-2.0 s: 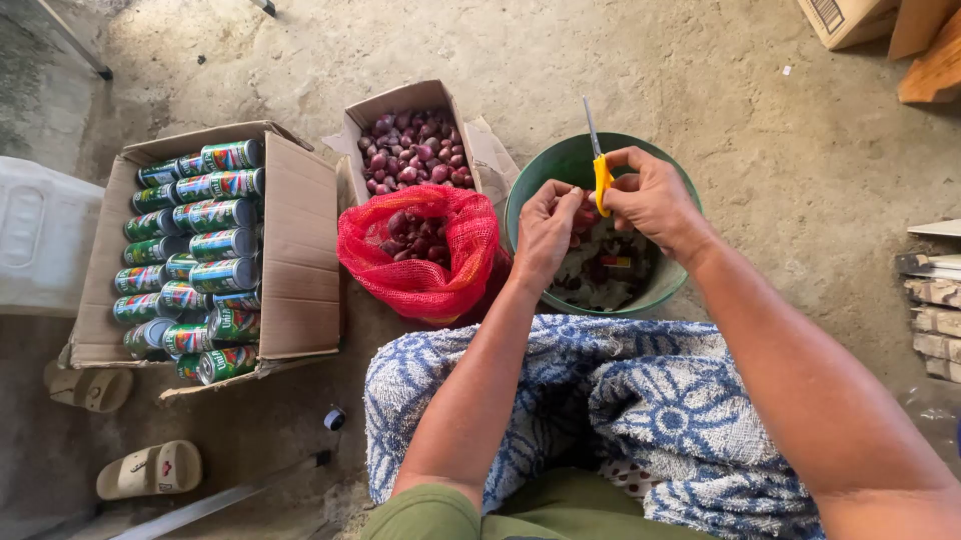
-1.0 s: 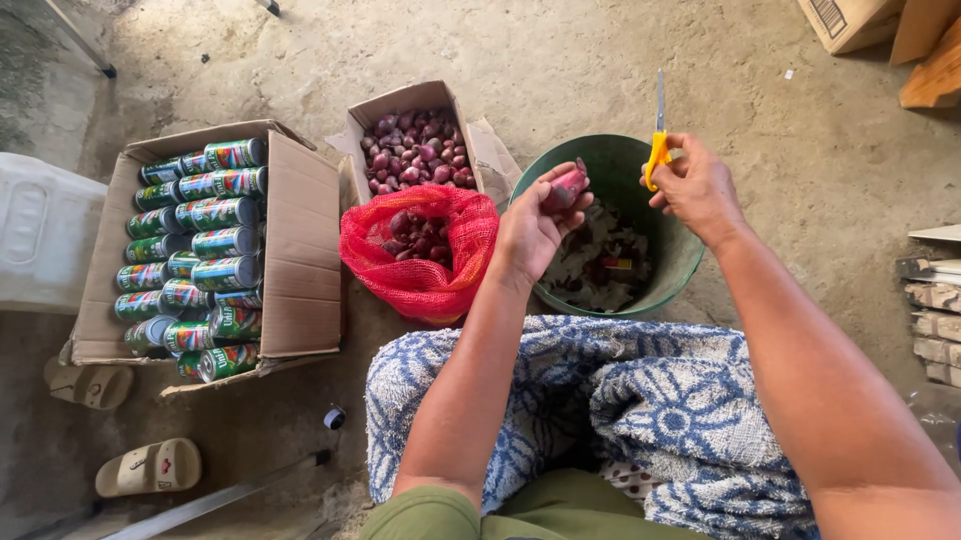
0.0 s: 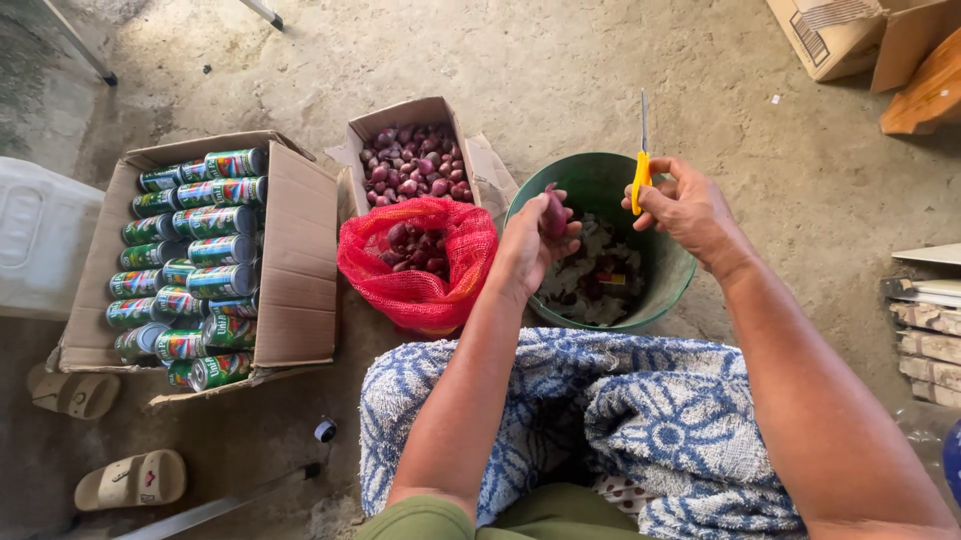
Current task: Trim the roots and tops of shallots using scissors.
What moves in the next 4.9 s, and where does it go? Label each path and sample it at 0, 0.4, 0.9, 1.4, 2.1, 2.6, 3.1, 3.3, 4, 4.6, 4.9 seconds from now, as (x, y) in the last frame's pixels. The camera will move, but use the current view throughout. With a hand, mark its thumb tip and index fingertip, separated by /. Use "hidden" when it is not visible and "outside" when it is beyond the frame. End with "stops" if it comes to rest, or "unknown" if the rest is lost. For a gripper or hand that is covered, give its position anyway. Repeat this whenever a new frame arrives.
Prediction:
yellow-handled scissors: (643, 158) (616, 207) (618, 194) (607, 172) (622, 182) (618, 187) (620, 181) (620, 178) (612, 186) (645, 177) (635, 175)
elongated purple shallot: (554, 216) (552, 221) (556, 210) (571, 207) (582, 209) (584, 212) (586, 208) (580, 216) (571, 218) (563, 216) (568, 205)
left hand: (541, 197)/(561, 196) (542, 197)/(563, 196) (568, 205)/(567, 202) (575, 207)/(581, 189) (579, 201)/(586, 188) (582, 204)/(590, 191) (581, 202)/(586, 194) (571, 201)/(583, 190) (560, 198)/(588, 206) (550, 192)/(580, 203) (554, 186)/(581, 183)
right hand: (634, 188)/(640, 167) (624, 238)/(625, 212) (626, 227)/(631, 194) (614, 206)/(603, 176) (593, 203)/(590, 199) (599, 205)/(593, 200) (596, 200)/(594, 200) (594, 197)/(591, 199) (604, 196)/(605, 189) (637, 186)/(640, 184) (603, 194)/(602, 191)

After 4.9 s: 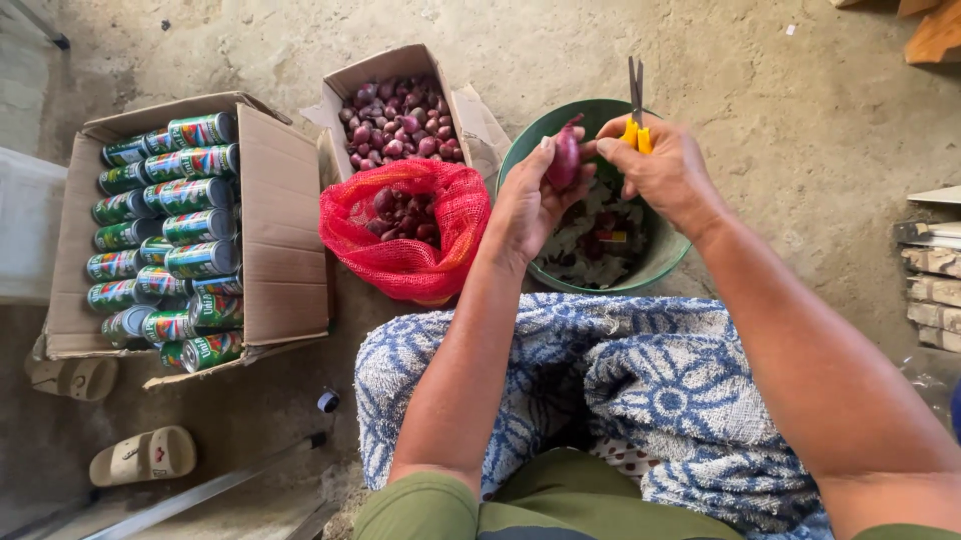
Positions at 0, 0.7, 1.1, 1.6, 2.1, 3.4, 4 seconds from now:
yellow-handled scissors: (637, 120) (600, 148) (611, 138) (623, 130) (609, 134) (619, 127) (646, 119)
elongated purple shallot: (563, 159) (571, 147) (572, 162) (583, 166) (577, 162) (581, 166) (564, 159)
left hand: (546, 138)/(577, 133) (550, 137)/(562, 131) (551, 145)/(552, 155) (558, 148)/(554, 156) (562, 150)/(564, 147) (564, 154)/(571, 143) (538, 149)/(548, 129)
right hand: (601, 144)/(599, 141) (569, 167)/(576, 132) (585, 144)/(580, 153) (593, 134)/(590, 156) (588, 144)/(581, 153) (597, 138)/(602, 135) (629, 138)/(626, 134)

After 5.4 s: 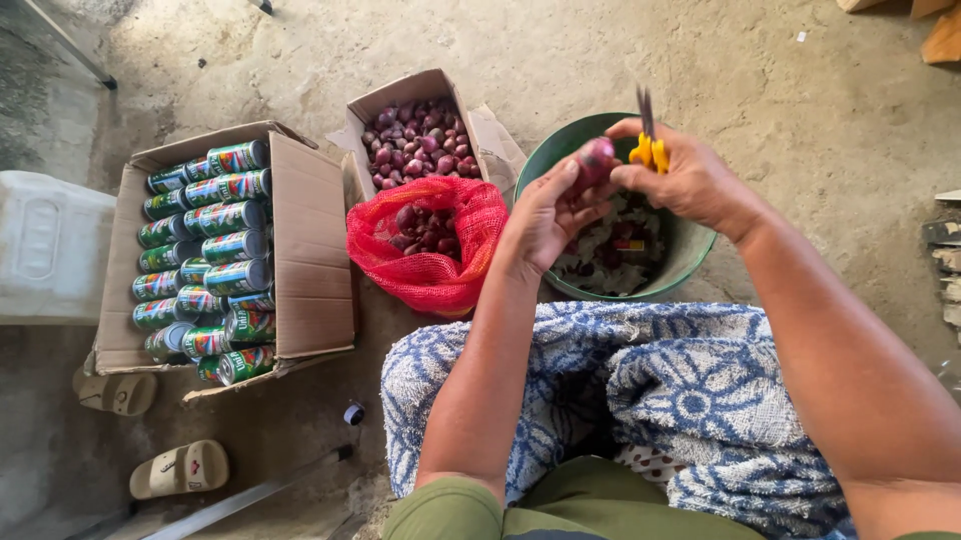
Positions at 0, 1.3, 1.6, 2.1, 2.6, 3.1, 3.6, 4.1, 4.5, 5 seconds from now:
yellow-handled scissors: (649, 138) (647, 143) (657, 142) (650, 141) (663, 131) (628, 159) (658, 141) (633, 155) (666, 118) (660, 109)
elongated purple shallot: (595, 159) (587, 161) (598, 166) (595, 172) (584, 178) (582, 193) (586, 176) (589, 186) (510, 127) hidden
left hand: (572, 164)/(593, 146) (590, 177)/(581, 146) (604, 187)/(593, 152) (588, 179)/(588, 148) (570, 173)/(593, 160) (577, 172)/(590, 158) (564, 161)/(596, 151) (572, 164)/(604, 182) (499, 119)/(495, 100) (378, 119)/(360, 100)
right hand: (615, 178)/(609, 136) (597, 158)/(594, 151) (616, 143)/(609, 155) (611, 149)/(611, 151) (637, 150)/(645, 128) (590, 169)/(581, 168) (617, 154)/(609, 141) (596, 167)/(590, 172) (647, 150)/(649, 134) (658, 148)/(647, 117)

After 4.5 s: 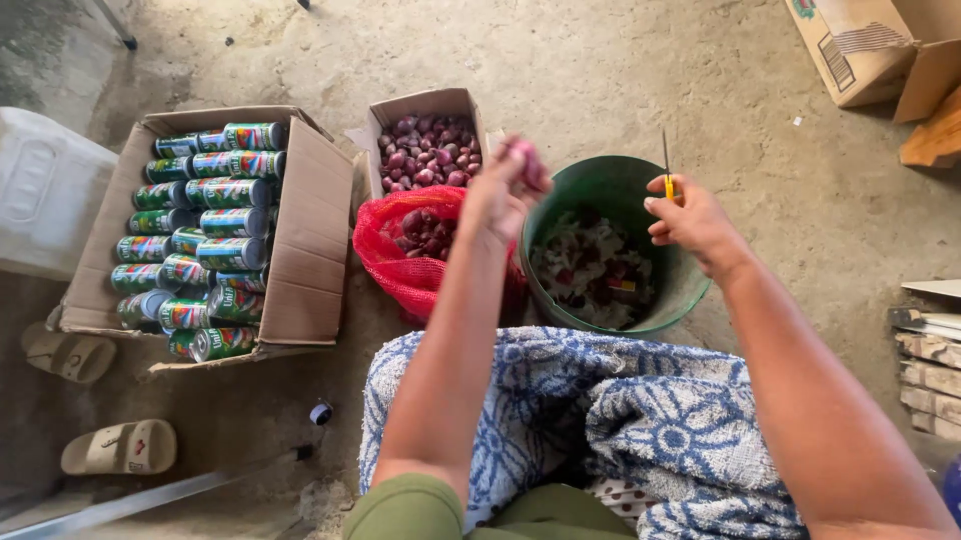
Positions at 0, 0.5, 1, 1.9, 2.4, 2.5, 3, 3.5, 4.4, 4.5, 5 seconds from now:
yellow-handled scissors: (668, 177) (664, 168) (645, 153) (642, 170) (613, 180) (611, 183) (611, 199) (610, 199) (614, 194) stops
round shallot with dry stem: hidden hidden hidden (451, 218) (564, 150) (569, 171) (574, 186) stops
left hand: (519, 153)/(517, 136) (403, 135)/(389, 115) (439, 230)/(442, 224) (451, 209)/(458, 217) (543, 145)/(560, 134) (552, 171)/(563, 159) (566, 184)/(571, 165) (563, 182)/(578, 169) (563, 176)/(582, 174) stops
right hand: (648, 202)/(651, 188) (659, 202)/(652, 173) (648, 187)/(640, 171) (641, 200)/(638, 178) (612, 227)/(620, 171) (613, 235)/(629, 173) (620, 242)/(632, 193) stops

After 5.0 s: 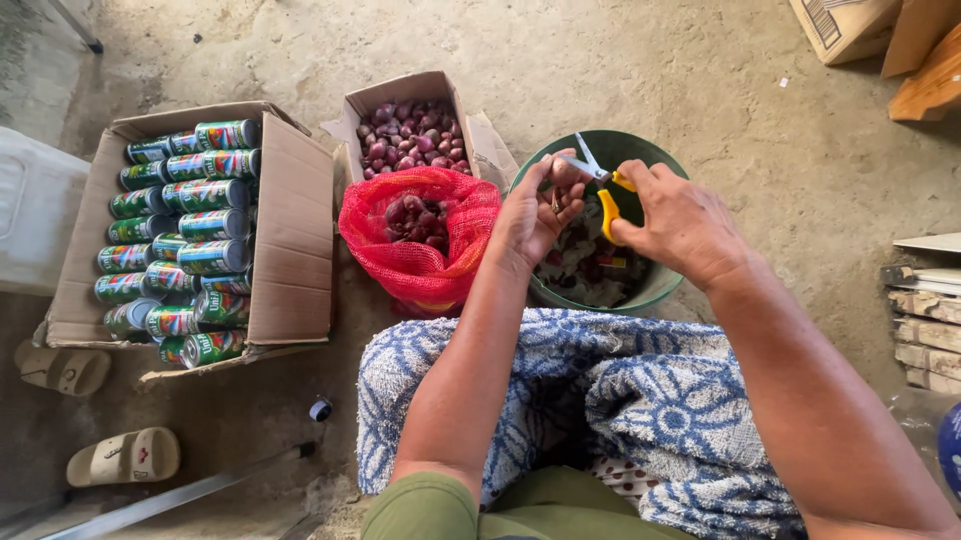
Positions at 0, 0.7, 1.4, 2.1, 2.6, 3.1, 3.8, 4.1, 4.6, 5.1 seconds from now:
yellow-handled scissors: (605, 179) (597, 187) (596, 190) (590, 191) (613, 168) (610, 170) (620, 169) (611, 165) (611, 171) (606, 175)
left hand: (544, 158)/(568, 154) (542, 156)/(575, 161) (545, 154)/(555, 191) (545, 155)/(559, 191) (556, 156)/(565, 136) (563, 159)/(568, 134) (564, 160)/(575, 138) (563, 165)/(563, 130) (558, 162)/(559, 134) (558, 167)/(556, 135)
right hand: (614, 226)/(625, 177) (616, 222)/(620, 187) (611, 228)/(615, 189) (607, 236)/(610, 189) (618, 221)/(634, 166) (616, 216)/(631, 169) (637, 202)/(639, 166) (615, 220)/(633, 166) (622, 210)/(629, 171) (611, 223)/(627, 174)

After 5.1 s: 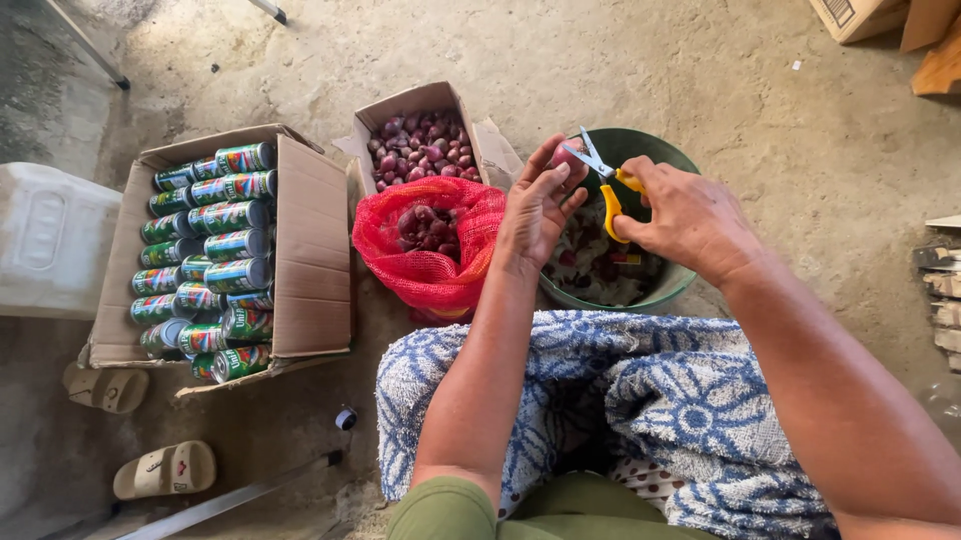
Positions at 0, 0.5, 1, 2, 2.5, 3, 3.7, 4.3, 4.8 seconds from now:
yellow-handled scissors: (608, 175) (624, 166) (613, 178) (635, 158) (613, 173) (610, 176) (621, 172) (656, 141) (622, 186)
left hand: (560, 170)/(557, 138) (562, 173)/(555, 138) (570, 180)/(554, 144) (561, 161)/(580, 148) (554, 158)/(579, 141) (553, 157)/(580, 144) (550, 160)/(576, 167) (551, 157)/(573, 154) (558, 165)/(560, 136)
right hand: (616, 224)/(629, 173) (632, 205)/(641, 162) (625, 215)/(629, 176) (640, 217)/(660, 154) (631, 221)/(634, 162) (626, 225)/(631, 167) (634, 219)/(642, 166) (648, 194)/(671, 141) (631, 216)/(622, 202)

